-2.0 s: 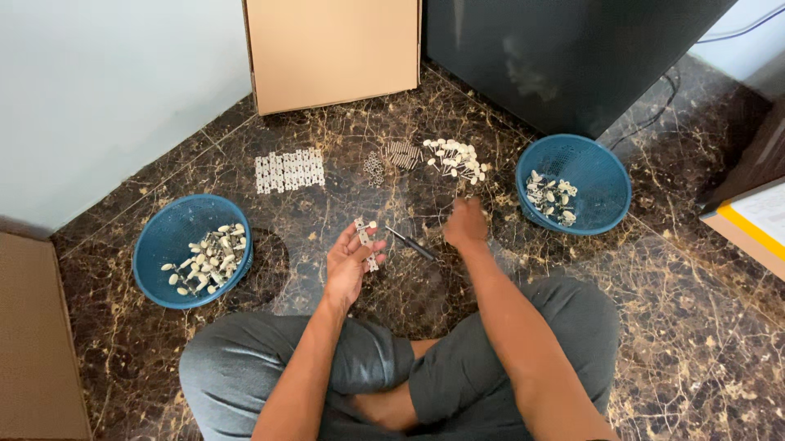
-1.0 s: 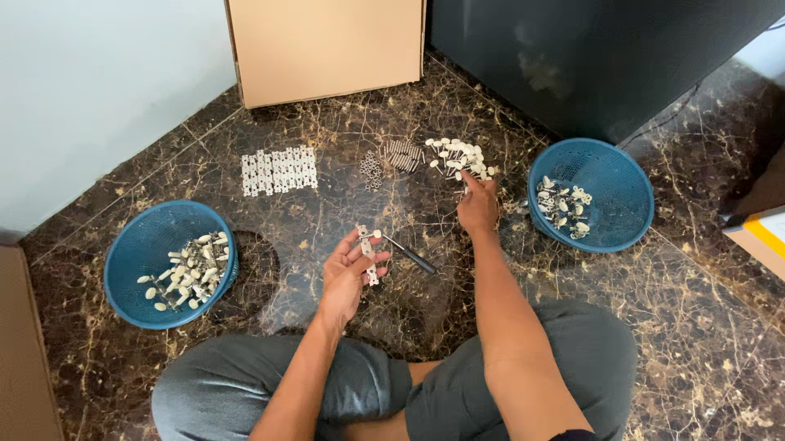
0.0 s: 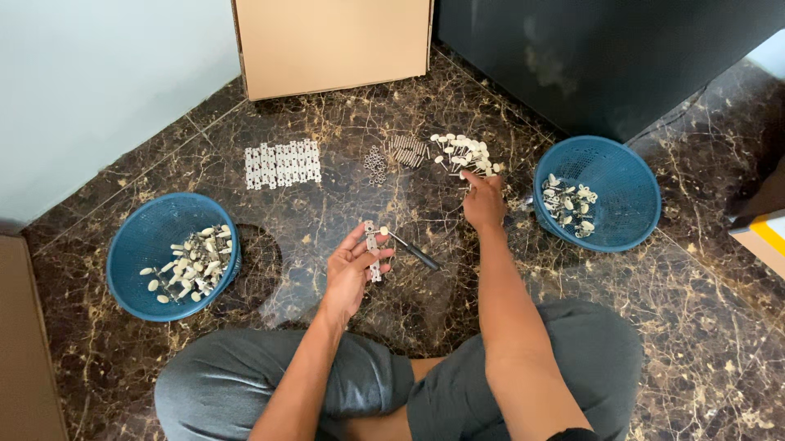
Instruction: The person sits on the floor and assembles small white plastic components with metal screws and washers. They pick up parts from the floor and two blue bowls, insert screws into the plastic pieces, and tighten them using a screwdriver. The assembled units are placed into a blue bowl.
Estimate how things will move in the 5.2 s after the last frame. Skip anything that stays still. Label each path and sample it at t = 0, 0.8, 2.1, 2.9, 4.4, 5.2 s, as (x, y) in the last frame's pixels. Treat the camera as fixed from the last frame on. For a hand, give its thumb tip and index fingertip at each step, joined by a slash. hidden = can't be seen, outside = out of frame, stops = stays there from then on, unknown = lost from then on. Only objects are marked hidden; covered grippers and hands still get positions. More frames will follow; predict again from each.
metal tuner mounting plate: (373, 250) (373, 250) (374, 249) (377, 247) (381, 243) (386, 240)
right hand: (477, 187)/(464, 173) (504, 155)/(500, 146) (462, 154)/(461, 148) (449, 167)/(442, 158) (400, 243)/(397, 231) (397, 246)/(395, 239)

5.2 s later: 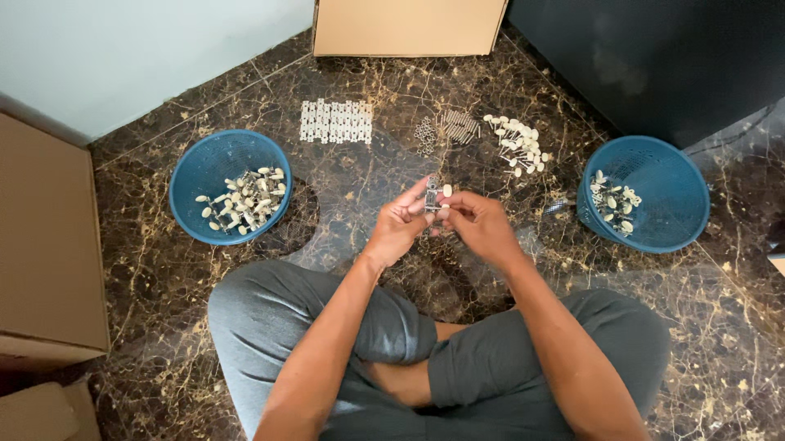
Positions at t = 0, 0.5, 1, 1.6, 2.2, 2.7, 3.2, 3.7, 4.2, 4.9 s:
metal tuner mounting plate: (430, 205) (428, 208) (425, 213) (427, 220) (432, 220) (426, 213) (425, 211) (422, 208) (421, 210) (404, 192)
tuning peg with white knob: (440, 209) (438, 210) (436, 217) (437, 227) (438, 226) (435, 218) (434, 216) (434, 215) (433, 214) (417, 193)
left hand: (427, 217)/(424, 177) (430, 221)/(425, 180) (429, 225)/(424, 183) (426, 232)/(426, 194) (427, 234)/(429, 197) (426, 227)/(425, 186) (425, 223)/(424, 184) (423, 224)/(421, 181) (422, 220)/(419, 182) (408, 204)/(401, 183)
right hand: (443, 210)/(442, 203) (438, 212)/(433, 205) (440, 217)/(427, 208) (441, 228)/(422, 219) (440, 226)/(441, 221) (440, 218)/(437, 229) (440, 215)/(439, 226) (434, 218)/(435, 214) (448, 197)/(432, 227) (436, 157)/(429, 144)

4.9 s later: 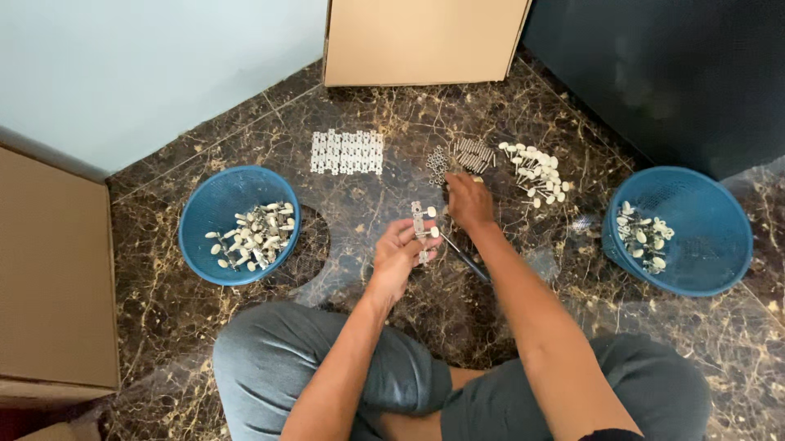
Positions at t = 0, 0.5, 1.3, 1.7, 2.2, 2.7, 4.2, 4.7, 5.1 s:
metal tuner mounting plate: (420, 230) (413, 225) (409, 224) (415, 226) (449, 241) (447, 246) (408, 233) stops
tuning peg with white knob: (433, 232) (426, 226) (421, 229) (428, 229) (457, 254) (455, 258) (420, 230) stops
small metal post: hidden hidden hidden (478, 205) (458, 250) (447, 253) hidden hidden hidden
left hand: (423, 243)/(416, 220) (415, 234)/(416, 223) (409, 234)/(416, 227) (414, 237)/(419, 225) (445, 256)/(447, 238) (442, 260)/(447, 245) (413, 242)/(412, 224) stops
right hand: (453, 188)/(446, 175) (484, 172)/(488, 160) (486, 176)/(486, 171) (481, 205)/(481, 206) (458, 249)/(459, 238) (452, 247)/(450, 242) (455, 188)/(449, 174) (452, 182)/(450, 176) (445, 186)/(449, 186)

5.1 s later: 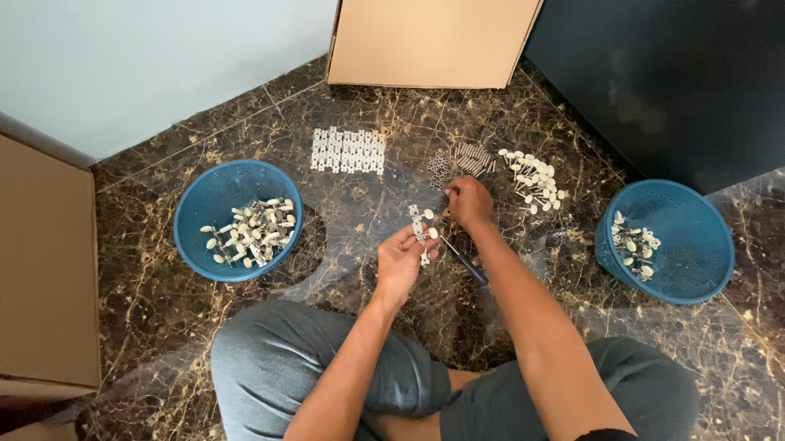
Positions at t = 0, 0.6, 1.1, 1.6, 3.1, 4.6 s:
metal tuner mounting plate: (420, 234) (442, 241) (442, 247) (445, 252) (432, 247) (438, 248)
tuning peg with white knob: (430, 233) (454, 242) (447, 249) (448, 252) (444, 245) (450, 250)
left hand: (422, 245)/(424, 225) (445, 249)/(453, 229) (446, 256)/(453, 241) (443, 260)/(453, 244) (436, 257)/(439, 237) (440, 259)/(445, 240)
right hand: (446, 191)/(449, 190) (456, 246)/(457, 240) (446, 248)/(449, 243) (446, 250)/(448, 246) (471, 267)/(478, 260) (479, 257)/(478, 253)

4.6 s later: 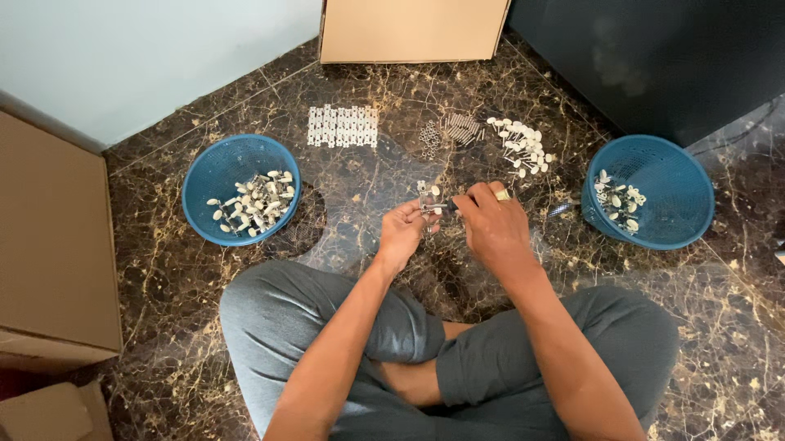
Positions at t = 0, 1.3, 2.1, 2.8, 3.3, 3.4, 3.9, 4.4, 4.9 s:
metal tuner mounting plate: (424, 208) (420, 204) (419, 205) (417, 204) (417, 202) (416, 203) (419, 206) (411, 204) (407, 203)
tuning peg with white knob: (435, 209) (430, 206) (428, 205) (427, 204) (427, 203) (426, 204) (427, 208) (418, 202) (419, 201)
black-handled screwdriver: (456, 206) (456, 214) (456, 214) (454, 215) (452, 215) (451, 216) (453, 224) (451, 218) (461, 218)
left hand: (426, 218)/(430, 200) (418, 217)/(422, 200) (419, 219)/(426, 200) (411, 221)/(418, 205) (414, 218)/(418, 200) (414, 219)/(416, 201) (415, 221)/(419, 201) (410, 216)/(411, 199) (410, 213)/(406, 196)
right hand: (460, 211)/(459, 208) (460, 218)/(467, 220) (458, 217)/(460, 216) (459, 221)/(463, 223) (450, 226)/(454, 215) (451, 228)/(453, 225) (449, 225)/(452, 217) (451, 222)/(449, 215) (464, 225)/(463, 211)

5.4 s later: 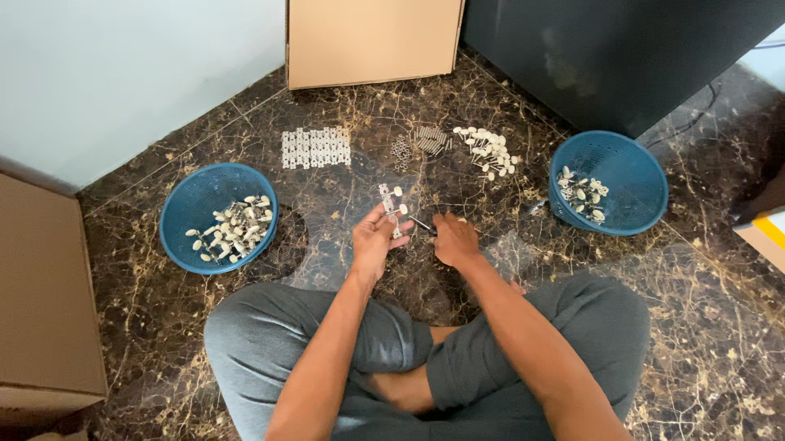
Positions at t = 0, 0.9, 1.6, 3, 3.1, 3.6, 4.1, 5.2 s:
right hand: (436, 237)/(436, 220) (433, 229)/(441, 217) (433, 231)/(441, 216) (432, 231)/(440, 217) (432, 231)/(440, 217) (432, 231)/(440, 216) (432, 230)/(440, 215) (516, 182)/(523, 172)

